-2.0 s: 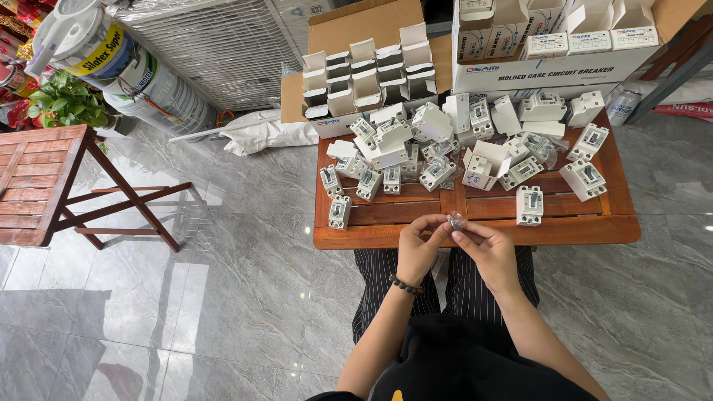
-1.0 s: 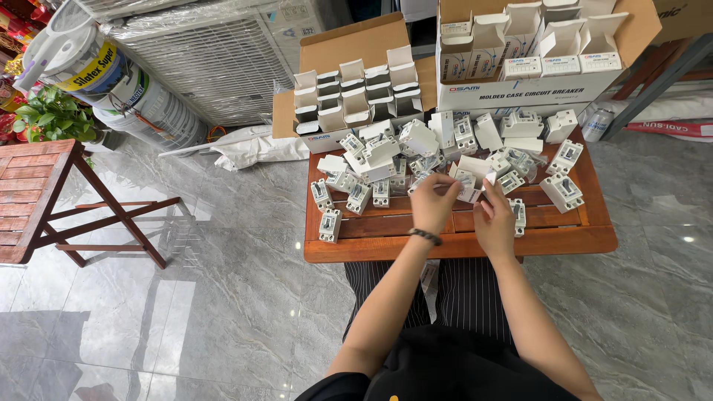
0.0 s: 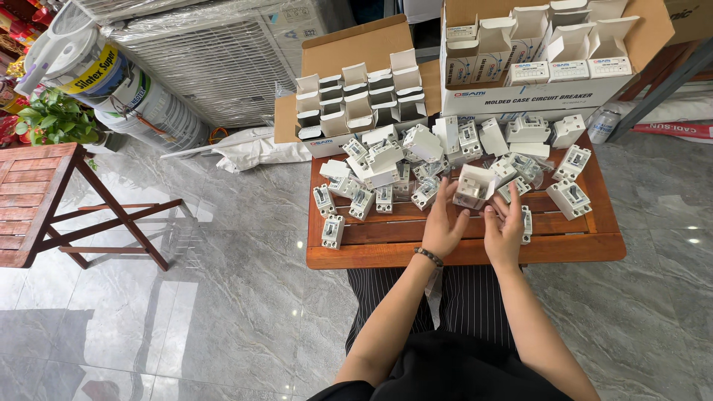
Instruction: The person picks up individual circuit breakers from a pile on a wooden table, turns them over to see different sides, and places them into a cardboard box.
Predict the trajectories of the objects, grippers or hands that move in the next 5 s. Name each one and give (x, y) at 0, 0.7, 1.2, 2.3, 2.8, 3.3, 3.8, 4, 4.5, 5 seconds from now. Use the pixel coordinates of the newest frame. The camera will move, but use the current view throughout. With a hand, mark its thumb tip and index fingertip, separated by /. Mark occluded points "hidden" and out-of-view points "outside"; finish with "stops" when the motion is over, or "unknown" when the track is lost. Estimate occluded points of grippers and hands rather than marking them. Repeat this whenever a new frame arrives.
small white product box: (474, 187) (448, 223) (442, 230) (435, 227) (486, 102) (493, 69) (486, 75) stops
small white product box: (462, 65) (462, 65) (462, 65) (462, 65) (462, 65) (462, 65) (462, 65) (462, 65) (454, 62) (493, 49)
left hand: (466, 211)/(444, 176) (443, 230)/(432, 221) (429, 229)/(434, 215) (424, 247)/(426, 219) (417, 238)/(413, 213) (416, 235)/(420, 221) (416, 235)/(422, 227) (418, 235)/(423, 228) (418, 237)/(426, 231) (419, 240)/(426, 238)
right hand: (492, 208)/(516, 183) (460, 232)/(459, 224) (457, 236)/(456, 214) (434, 236)/(444, 231) (487, 106)/(489, 82) (491, 80)/(488, 52) (478, 90)/(482, 68) (492, 61)/(493, 54) (466, 66)/(464, 54) (516, 44)/(529, 24)

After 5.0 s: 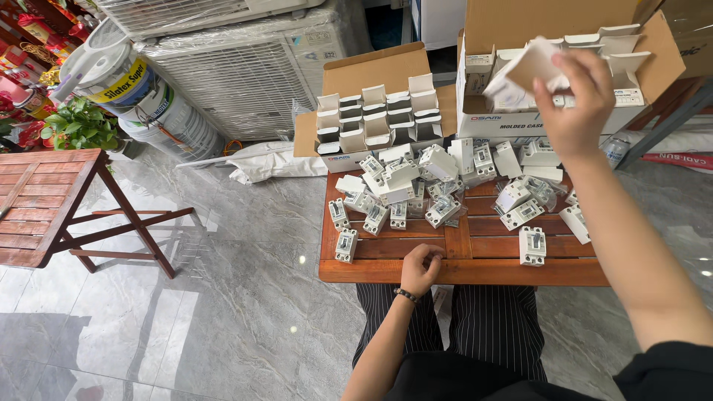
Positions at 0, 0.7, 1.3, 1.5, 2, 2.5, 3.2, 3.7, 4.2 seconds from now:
small white product box: (521, 78) (484, 184) (483, 195) (485, 197) (485, 187) stops
white circuit breaker: (533, 245) (533, 245) (533, 245) (533, 245) (533, 245) (532, 245) (484, 250) (453, 245) (446, 239)
left hand: (437, 255)/(444, 254) (436, 256)/(443, 252) (436, 255)/(443, 253) (436, 256)/(444, 253) (436, 256)/(444, 254) (438, 256)/(444, 253) (435, 251)/(442, 248) (425, 240)/(433, 229) (423, 239)/(427, 223)
right hand: (541, 74)/(555, 57) (491, 179)/(485, 168) (498, 186)/(487, 183) (495, 183)/(486, 177) (519, 182)/(518, 174) (510, 255)/(555, 239) (478, 265)/(496, 255) (456, 256)/(457, 233) (461, 249)/(463, 217)

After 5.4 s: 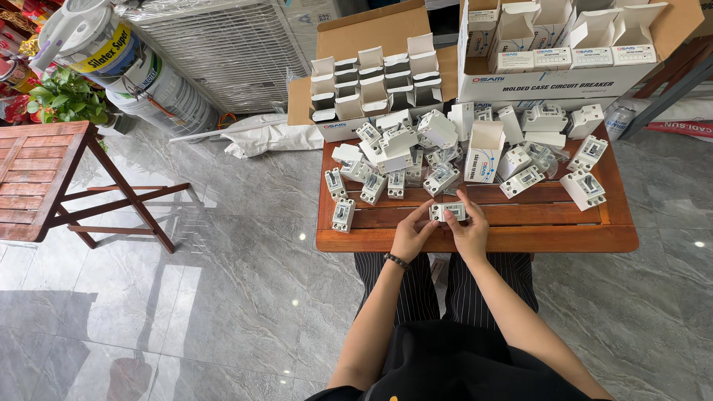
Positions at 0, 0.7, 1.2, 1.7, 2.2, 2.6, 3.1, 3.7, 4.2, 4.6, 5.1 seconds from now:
white circuit breaker: (448, 212) (454, 212) (455, 220) (466, 217) (463, 214) (464, 217) (467, 226) (455, 229) (459, 223) stops
left hand: (435, 221)/(431, 199) (449, 217)/(437, 192) (443, 210)/(447, 201) (446, 227)/(446, 196) (438, 231)/(429, 199) (446, 237)/(425, 198) (475, 240)/(453, 208) (455, 233)/(447, 227) (447, 242)/(426, 203) (442, 238)/(436, 201) (463, 247)/(439, 195)
right hand: (443, 210)/(457, 189) (455, 222)/(470, 194) (453, 226)/(464, 203) (465, 231)/(486, 198) (482, 225)/(484, 200) (494, 221)/(487, 207) (496, 221)/(473, 215) (490, 236)/(480, 218) (481, 237)/(486, 210) (488, 234)/(488, 204) (482, 232)/(486, 205)

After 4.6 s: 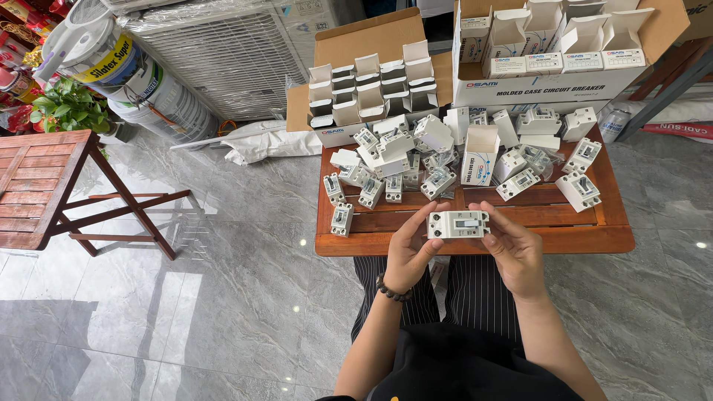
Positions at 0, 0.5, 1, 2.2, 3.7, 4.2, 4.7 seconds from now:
small white product box: (480, 157) (480, 157) (480, 157) (479, 155) (443, 220) stops
white circuit breaker: (458, 224) (457, 222) (453, 227) (441, 211) (432, 211) (439, 218) (435, 219)
left hand: (440, 238)/(433, 202) (461, 247)/(436, 196) (445, 226)/(440, 207) (437, 230)/(424, 207) (431, 223)/(434, 196) (439, 226)/(442, 208) (434, 227)/(434, 223)
right hand: (486, 234)/(485, 205) (480, 232)/(484, 205) (470, 237)/(475, 211) (482, 162)/(493, 140) (455, 227)/(448, 208) (454, 227)/(446, 209) (455, 225)/(450, 219)

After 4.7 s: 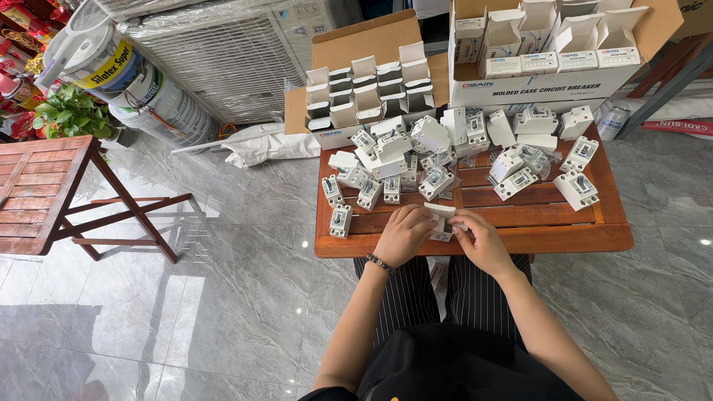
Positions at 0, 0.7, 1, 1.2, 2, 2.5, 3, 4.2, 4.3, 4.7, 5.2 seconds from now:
small clear bag of screws: hidden (443, 194) (443, 194) (444, 188) (439, 225) (441, 222) (456, 225) (445, 224) hidden hidden hidden
left hand: (433, 230)/(433, 226) (414, 237)/(416, 224) (411, 236)/(410, 224) (409, 237)/(408, 224) (436, 223)/(433, 225) (423, 219)/(429, 222) (448, 239)/(450, 240) (438, 224)/(436, 221) (438, 221)/(439, 220) (449, 233)/(449, 225) (417, 227)/(418, 218)
right hand: (455, 227)/(450, 221) (457, 188)/(454, 185) (438, 183)/(437, 176) (444, 179)/(444, 176) (449, 235)/(448, 233) (444, 234)/(444, 234) (472, 220)/(457, 220) (454, 230)/(451, 219) (454, 230)/(453, 218) (456, 231)/(455, 216) (463, 219)/(460, 214)

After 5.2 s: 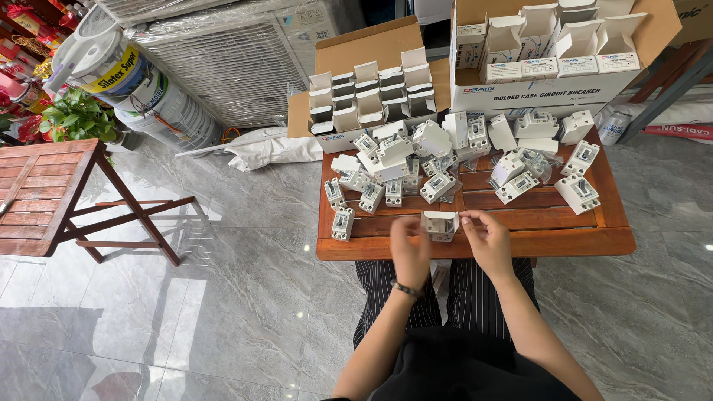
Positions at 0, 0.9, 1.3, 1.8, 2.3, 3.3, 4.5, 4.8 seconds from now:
small white product box: (440, 226) (438, 223) (441, 225) (439, 223) (438, 224) (496, 36) (468, 80) (468, 80)
left hand: (418, 228)/(419, 219) (429, 223)/(425, 208) (430, 229)/(436, 219) (430, 229)/(437, 219) (418, 226)/(430, 211) (413, 223)/(415, 223) stops
right hand: (464, 219)/(462, 214) (450, 220)/(458, 207) (456, 230)/(447, 217) (447, 229)/(444, 222) (437, 234)/(444, 228) (499, 41)/(520, 4) (467, 85)/(476, 70) (602, 35)/(606, 32)

